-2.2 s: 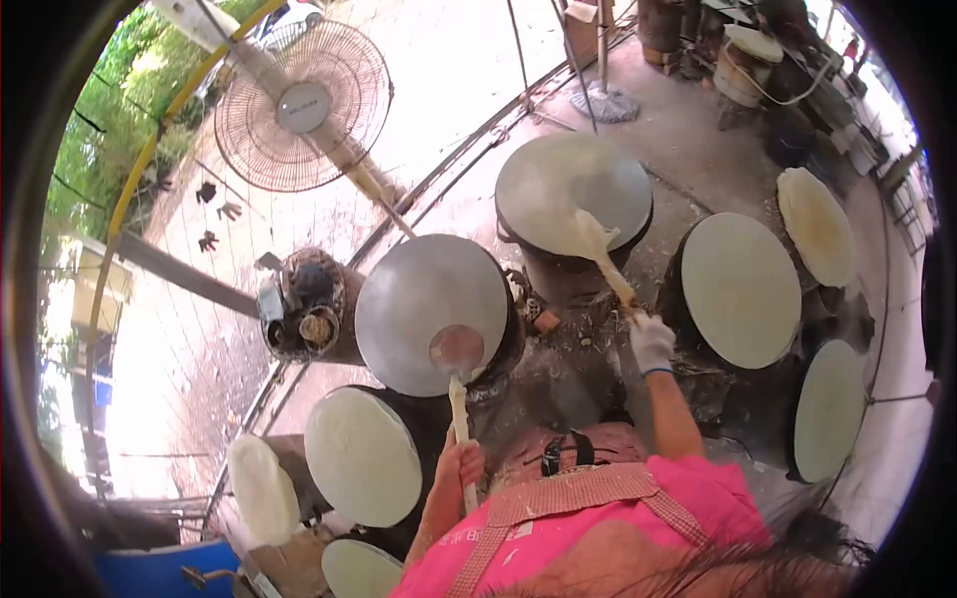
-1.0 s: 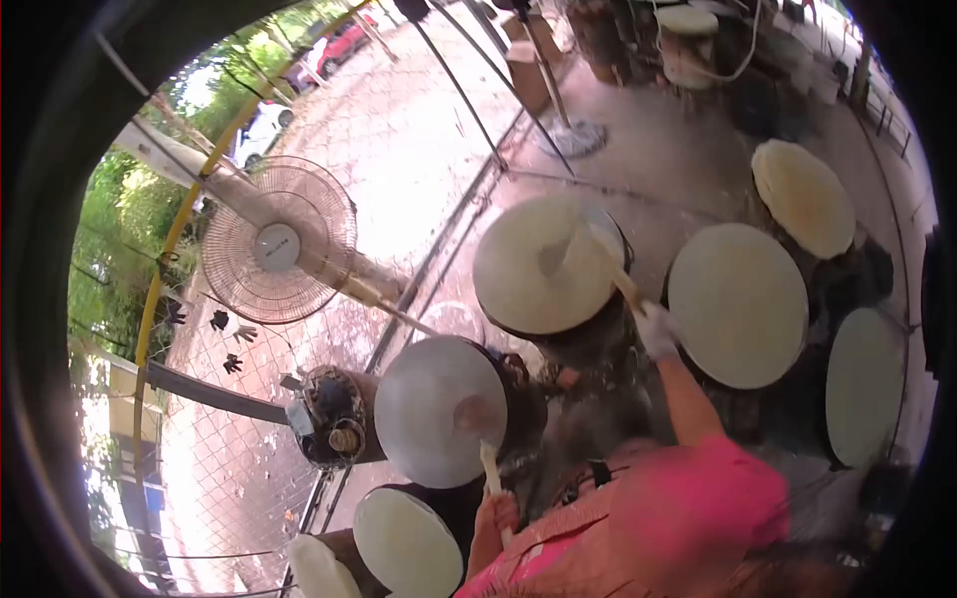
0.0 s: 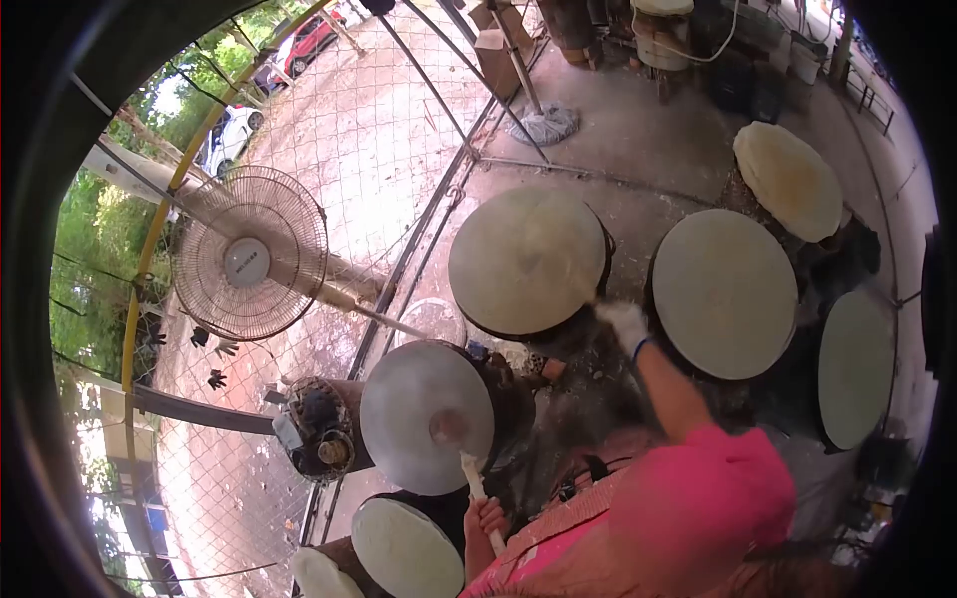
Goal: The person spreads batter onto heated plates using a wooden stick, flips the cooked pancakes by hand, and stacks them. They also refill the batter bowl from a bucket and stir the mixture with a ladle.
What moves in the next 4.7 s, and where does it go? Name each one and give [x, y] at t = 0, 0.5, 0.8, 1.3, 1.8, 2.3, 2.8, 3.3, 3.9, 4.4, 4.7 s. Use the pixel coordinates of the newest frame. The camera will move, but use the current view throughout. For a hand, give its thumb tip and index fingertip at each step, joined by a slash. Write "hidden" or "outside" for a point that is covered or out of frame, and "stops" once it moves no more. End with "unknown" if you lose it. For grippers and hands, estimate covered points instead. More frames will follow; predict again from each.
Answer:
metal ladle with wooden handle: [471, 475] [474, 445] [472, 367] [492, 369] [516, 476] outside outside outside outside outside outside
flat wooden spreading stick: [580, 281] [566, 259] [581, 279] [555, 321] [613, 283] outside outside outside [567, 473] outside outside
left hand: [476, 496]/[476, 512] [479, 463]/[478, 479] [479, 375]/[475, 389] [508, 377]/[512, 390] [527, 491]/[536, 495] outside outside outside outside outside outside
right hand: [600, 312]/[600, 309] [601, 276]/[607, 273] [623, 294]/[629, 292] [618, 363]/[625, 353] [631, 312]/[636, 297] [512, 571]/[500, 565] outside outside/[492, 597] [627, 456]/[616, 442] outside/[549, 595] outside

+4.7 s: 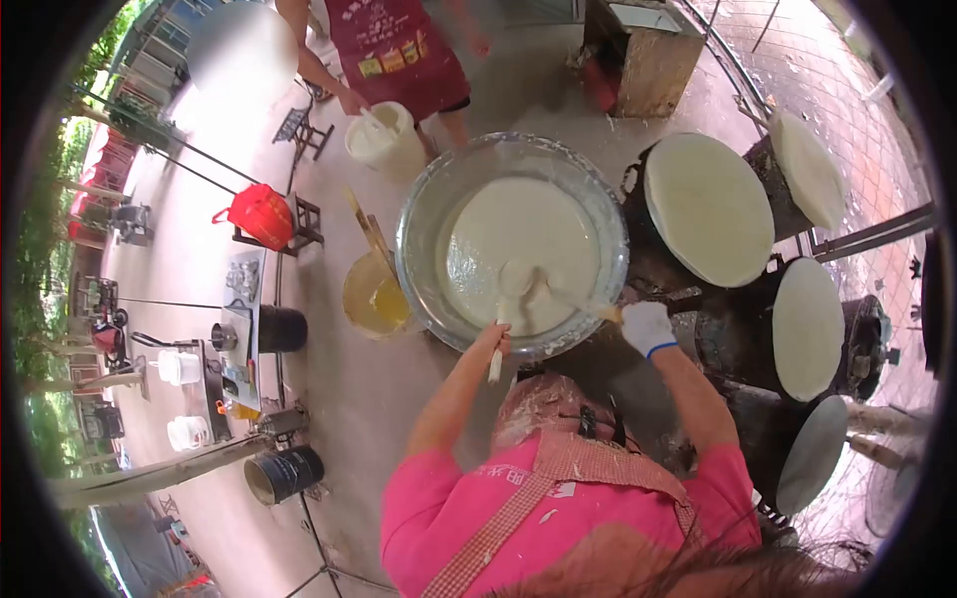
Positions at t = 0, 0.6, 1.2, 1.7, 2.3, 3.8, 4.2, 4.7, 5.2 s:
metal ladle with wooden handle: [505, 317] [516, 313] [275, 136] [540, 272] [780, 444] [800, 412] [799, 414] [798, 425] [795, 421]
flat wooden spreading stick: [583, 303] [581, 312] [637, 81] [625, 282] [747, 477] [815, 482] [816, 467] [816, 495] [827, 460]
left hand: [509, 331]/[507, 324] [519, 304]/[521, 312] [319, 186]/[322, 194] [531, 315]/[512, 348] [781, 442]/[777, 444] [782, 425]/[796, 407] [781, 425]/[795, 408] [779, 437]/[800, 416] [777, 436]/[793, 415]
right hand: [627, 323]/[638, 318] [621, 352]/[637, 349] [716, 243]/[723, 220] [666, 376]/[663, 371] [720, 529]/[718, 525] [798, 492]/[796, 488] [793, 491]/[793, 487] [801, 511]/[800, 506] [808, 495]/[806, 489]

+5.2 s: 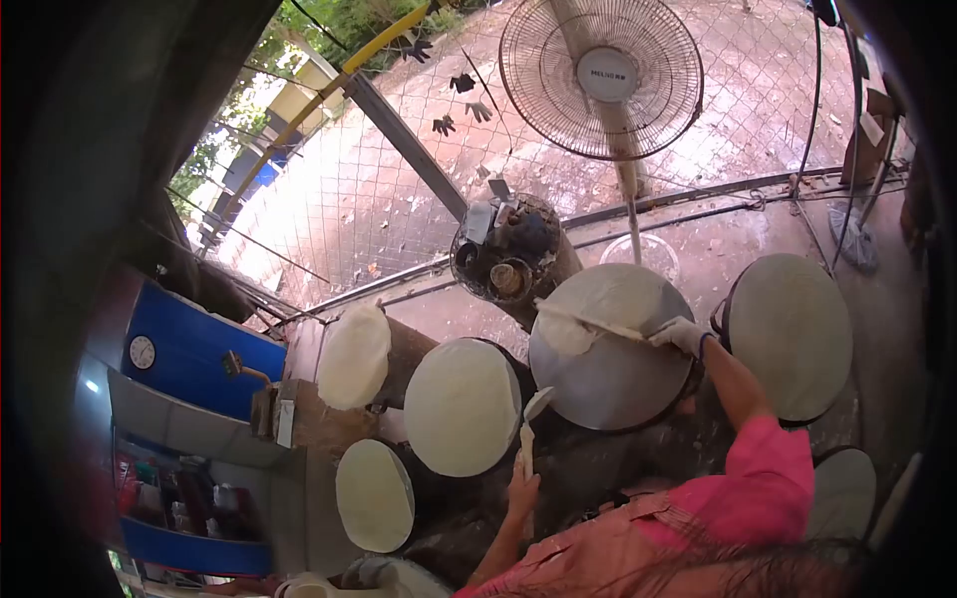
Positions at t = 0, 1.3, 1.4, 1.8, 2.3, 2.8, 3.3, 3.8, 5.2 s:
metal ladle with wooden handle: [526, 444] [516, 540] [512, 545] [488, 559] [449, 581] [470, 563] [505, 539] [526, 533] [542, 423]
flat wooden spreading stick: [606, 326] [597, 373] [635, 385] [610, 443] [576, 446] [643, 423] [665, 365] [675, 297] [683, 379]
left hand: [534, 477]/[517, 452] [533, 559]/[524, 553] [528, 563]/[519, 556] [496, 572]/[490, 574] outside [473, 584]/[468, 595] [501, 564]/[495, 577] [526, 557]/[518, 567] [554, 432]/[546, 439]
right hand: [654, 343]/[652, 340] [663, 348]/[660, 349] [721, 361]/[717, 362] [633, 492]/[640, 483] [601, 486]/[606, 480] [654, 465]/[662, 457] [673, 413]/[677, 407] [693, 353]/[692, 350] [700, 426]/[709, 426]

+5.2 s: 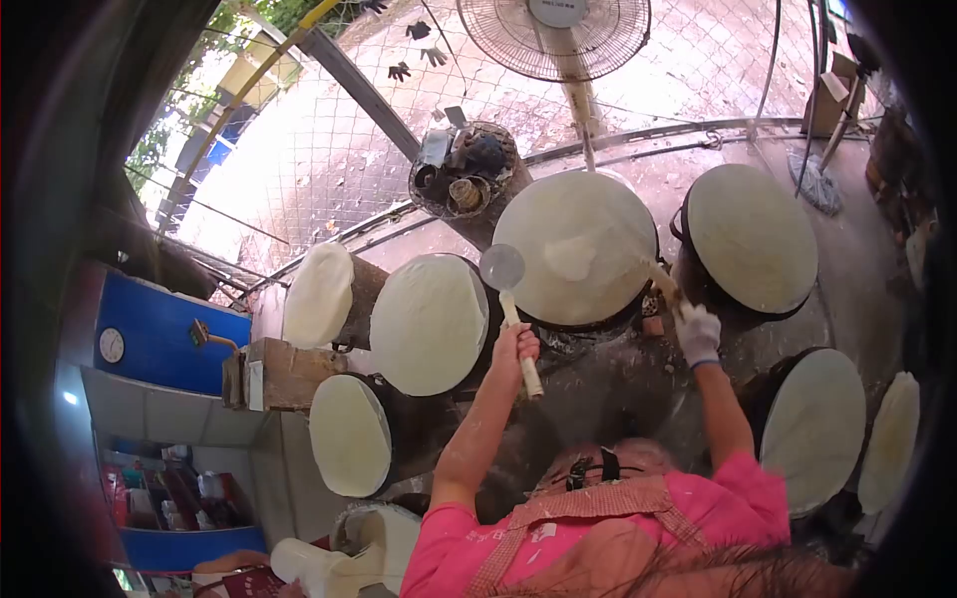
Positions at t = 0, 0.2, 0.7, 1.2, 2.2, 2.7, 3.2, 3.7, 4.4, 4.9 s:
metal ladle with wooden handle: [511, 314] [550, 313] [494, 413] [444, 547] [392, 539] [384, 520] [385, 569] [452, 579] outside outside
flat wooden spreading stick: [649, 266] [606, 315] [540, 338] [404, 461] [219, 285] [329, 259] [330, 472] [413, 560] [243, 589] [373, 571]
large thin round pancake: [350, 435] [350, 435] [350, 435] [350, 435] [274, 327] [317, 297] stops
left hand: [526, 323]/[518, 331] [565, 312]/[558, 319] [490, 415]/[490, 437] [450, 549]/[455, 552] [402, 546]/[405, 549] [389, 524]/[396, 535] [395, 571]/[396, 566] [449, 577]/[451, 576] outside outside
right hand: [673, 312]/[682, 313] [636, 354]/[641, 351] [607, 394]/[613, 375] [444, 453]/[442, 438] [238, 297]/[246, 296] [336, 299]/[342, 303] [346, 445]/[348, 439] [412, 545]/[409, 531] [259, 562]/[249, 554] [384, 553]/[382, 544]

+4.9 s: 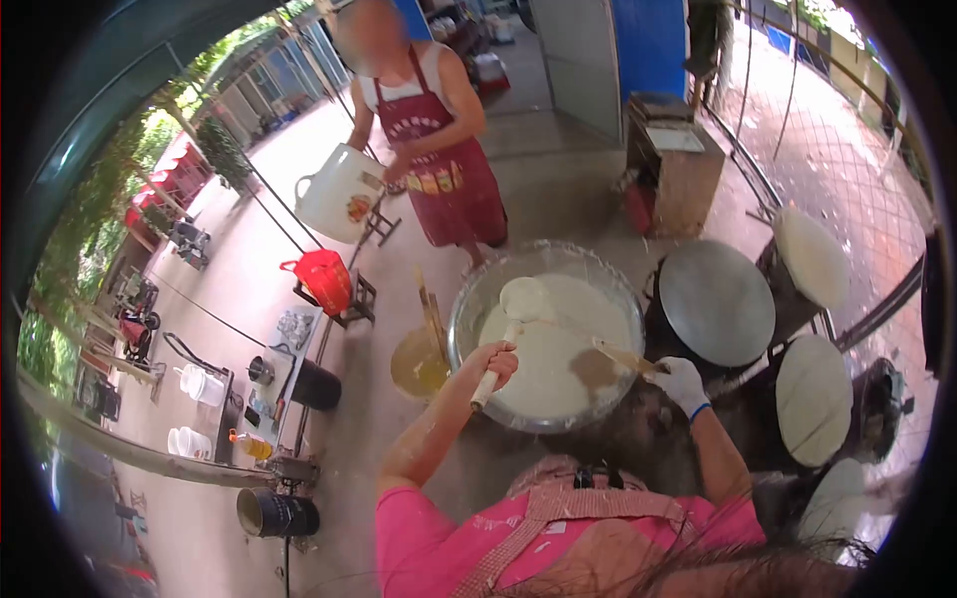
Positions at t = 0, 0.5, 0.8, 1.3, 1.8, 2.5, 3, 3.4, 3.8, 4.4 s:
metal ladle with wooden handle: [504, 341] [504, 343] [519, 337] [619, 350] [728, 287] [678, 271] [647, 311] [642, 316] [655, 293] [626, 371]
flat wooden spreading stick: [606, 350] [600, 358] [595, 362] [688, 403] [763, 323] [748, 295] [761, 310] [751, 295] [743, 286] [741, 305]
left hand: [507, 343]/[502, 352] [504, 354]/[498, 364] [520, 334]/[514, 343] [615, 344]/[606, 350] [731, 300]/[728, 293] [668, 295]/[670, 268] [632, 334]/[637, 302] [634, 338]/[628, 312] [651, 329]/[646, 322] [620, 393]/[617, 405]
right hand: [651, 379]/[657, 373] [638, 395]/[648, 390] [635, 402]/[641, 396] [712, 460]/[715, 461] [763, 378]/[766, 381] [755, 319]/[755, 323] [754, 350]/[750, 350] [761, 333]/[756, 331] [762, 323]/[761, 327] [766, 321]/[760, 319]

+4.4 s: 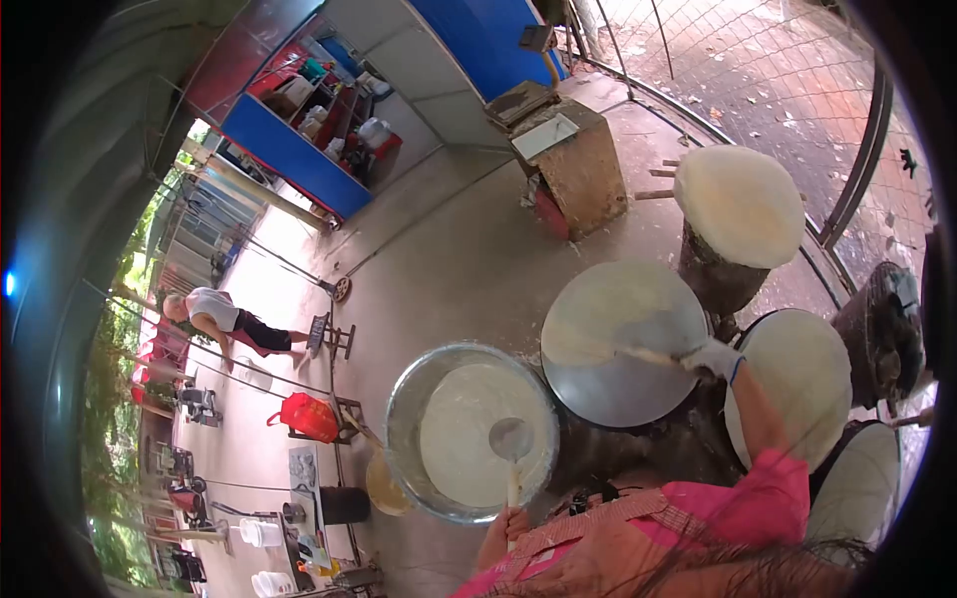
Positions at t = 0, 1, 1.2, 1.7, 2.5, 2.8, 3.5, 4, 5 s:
metal ladle with wooden handle: [514, 481] [510, 514] [498, 516] [424, 515] [479, 528] [496, 529] [530, 516] [473, 500] [559, 413]
flat wooden spreading stick: [640, 354] [635, 338] [644, 395] [582, 436] [598, 440] [632, 420] [688, 318] [662, 401] [674, 419]
left hand: [512, 504]/[510, 518] [510, 542]/[508, 550] [495, 547]/[494, 555] [427, 552]/[427, 557] [474, 548]/[464, 558] [487, 548]/[476, 559] [523, 542]/[509, 553] [465, 526]/[458, 537] [574, 423]/[563, 425]
right hand: [679, 361]/[673, 358] [683, 347]/[682, 346] [726, 391]/[731, 390] [598, 490]/[606, 483] [622, 486]/[632, 479] [644, 459]/[651, 456] [697, 348]/[701, 348] [666, 434]/[666, 425] [682, 462]/[691, 458]

